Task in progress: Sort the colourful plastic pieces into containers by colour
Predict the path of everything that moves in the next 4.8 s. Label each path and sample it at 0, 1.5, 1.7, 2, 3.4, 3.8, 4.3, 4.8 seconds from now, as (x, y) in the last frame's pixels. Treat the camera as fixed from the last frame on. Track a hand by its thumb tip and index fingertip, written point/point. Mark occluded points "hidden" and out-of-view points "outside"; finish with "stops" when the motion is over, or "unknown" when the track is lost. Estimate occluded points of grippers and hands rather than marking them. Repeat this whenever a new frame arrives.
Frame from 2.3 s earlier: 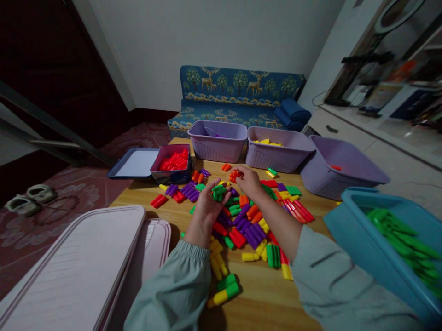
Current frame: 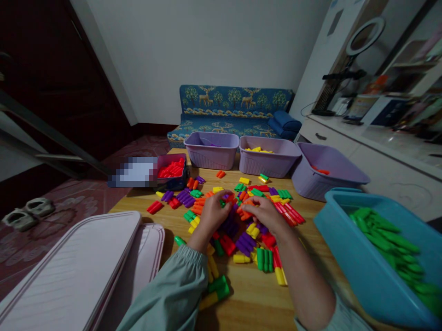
bunch of green plastic pieces: (223, 203) (225, 210) (225, 211) (223, 208) (215, 195) (217, 197) (226, 197) (229, 195)
bunch of orange plastic pieces: (243, 211) (237, 195) (240, 199) (243, 195) (324, 171) stops
green plastic piece: hidden hidden hidden hidden (262, 177) (258, 191) (236, 193) (233, 195)
left hand: (230, 203)/(234, 194) (234, 194)/(231, 194) (237, 197)/(233, 196) (231, 193)/(230, 190) (216, 188)/(218, 192) (221, 185)/(221, 194) (233, 195)/(228, 203) (231, 194)/(226, 202)
right hand: (241, 206)/(244, 208) (240, 194)/(239, 194) (234, 199)/(235, 196) (239, 196)/(241, 193) (263, 177)/(262, 175) (256, 193)/(255, 188) (232, 197)/(233, 194) (230, 198)/(228, 193)

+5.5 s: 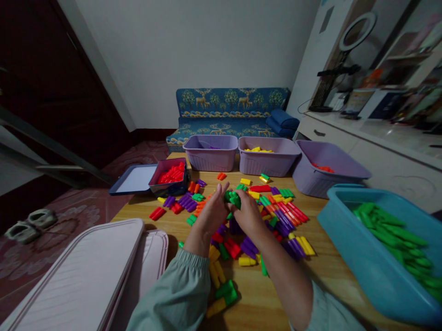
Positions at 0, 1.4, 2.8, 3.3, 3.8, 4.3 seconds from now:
bunch of green plastic pieces: (232, 199) (368, 193) hidden hidden hidden hidden
bunch of green plastic pieces: hidden hidden (277, 194) (240, 187) (237, 188) (243, 185)
left hand: (221, 183)/(232, 182) (231, 192)/(230, 188) (227, 212)/(227, 201) (225, 208)/(226, 198) (225, 206)/(231, 195) (236, 197)/(233, 186)
right hand: (231, 203)/(230, 195) (392, 196)/(380, 186) (272, 198)/(278, 201) (241, 190)/(239, 183) (236, 193)/(238, 185) (238, 187)/(235, 182)

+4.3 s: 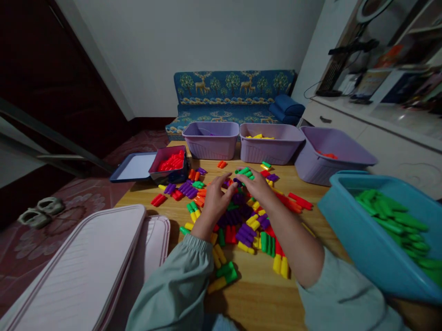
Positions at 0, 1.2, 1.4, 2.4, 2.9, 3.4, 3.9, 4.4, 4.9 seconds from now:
bunch of green plastic pieces: (244, 173) (247, 187) (246, 189) (246, 184) (240, 187) (242, 189) (388, 182) hidden hidden
left hand: (236, 185)/(233, 174) (244, 193)/(235, 186) (241, 187)/(235, 185) (236, 180)/(238, 187) (238, 181)/(233, 186) (239, 184)/(236, 184) (237, 189)/(236, 189) (229, 204)/(233, 202) (221, 201)/(224, 190)
right hand: (238, 174)/(236, 170) (252, 176)/(243, 179) (241, 185)/(234, 183) (253, 175)/(245, 174) (245, 178)/(234, 175) (242, 180)/(240, 181) (419, 175)/(385, 175) (366, 166)/(340, 161) (262, 210)/(247, 205)

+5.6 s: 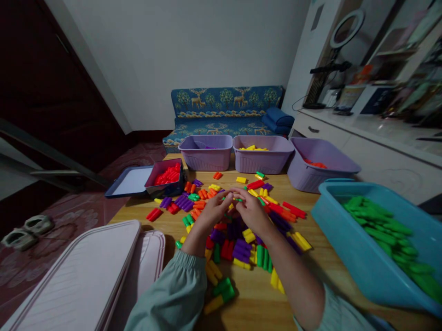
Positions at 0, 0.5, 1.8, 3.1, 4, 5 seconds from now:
bunch of yellow plastic pieces: hidden (218, 202) (212, 199) (224, 210) (212, 197) (254, 140)
left hand: (235, 194)/(237, 195) (224, 191)/(224, 196) (227, 198)/(226, 197) (229, 196)/(232, 197) (208, 192)/(211, 187) (249, 119)/(249, 123)
right hand: (235, 200)/(230, 189) (266, 203)/(266, 193) (249, 202)/(247, 195) (248, 179)/(226, 178) (255, 185)/(245, 190) (256, 187)/(245, 192)

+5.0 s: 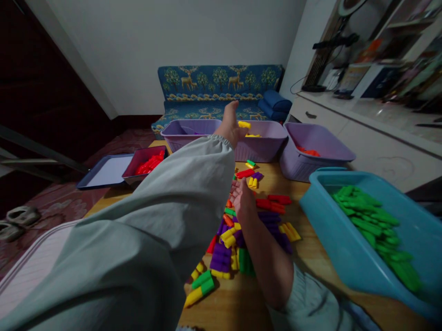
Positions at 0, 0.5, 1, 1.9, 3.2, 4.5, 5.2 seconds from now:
bunch of yellow plastic pieces: (244, 125) (241, 134) (241, 134) (241, 134) hidden hidden hidden
purple plastic piece: hidden hidden hidden (212, 258) (212, 258) (212, 258) (212, 230)
pile of mixed colourful plastic pieces: (233, 227) (233, 227) (218, 225) (219, 198) (212, 204) (217, 203) (217, 203)
left hand: (238, 100)/(239, 104) (228, 141)/(230, 138) (198, 269)/(209, 227) (216, 202)/(210, 188) (203, 199)/(203, 196) (197, 175)/(212, 187) (192, 180)/(199, 180)
right hand: (244, 177)/(233, 182) (241, 175)/(231, 183) (229, 229)/(224, 208) (225, 200)/(223, 188) (223, 203)/(216, 193) (207, 195)/(204, 183) (213, 232)/(211, 223)

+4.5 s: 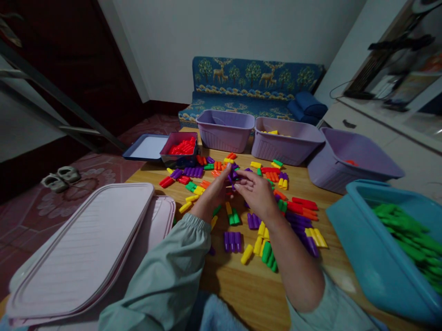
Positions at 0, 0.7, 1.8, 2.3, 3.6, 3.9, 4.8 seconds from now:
bunch of purple plastic pieces: (232, 177) (222, 178) (231, 183) (232, 185) (230, 186) (236, 189) (227, 189)
purple plastic piece: (233, 242) (234, 217) hidden hidden hidden hidden hidden
purple plastic piece: hidden hidden (259, 186) (253, 188) (260, 183) (255, 176) (268, 181)
green plastic piece: hidden hidden hidden hidden hidden (245, 174) (233, 174)
left hand: (230, 163)/(241, 177) (223, 167)/(229, 169) (235, 172)/(239, 177) (238, 177)/(241, 177) (239, 176)/(238, 171) (247, 179)/(246, 175) (239, 176)/(233, 183)
right hand: (237, 184)/(235, 172) (237, 219)/(235, 211) (257, 184)/(255, 173) (255, 190)/(254, 183) (255, 189)/(260, 178) (257, 171)/(254, 173) (267, 171)/(266, 177)

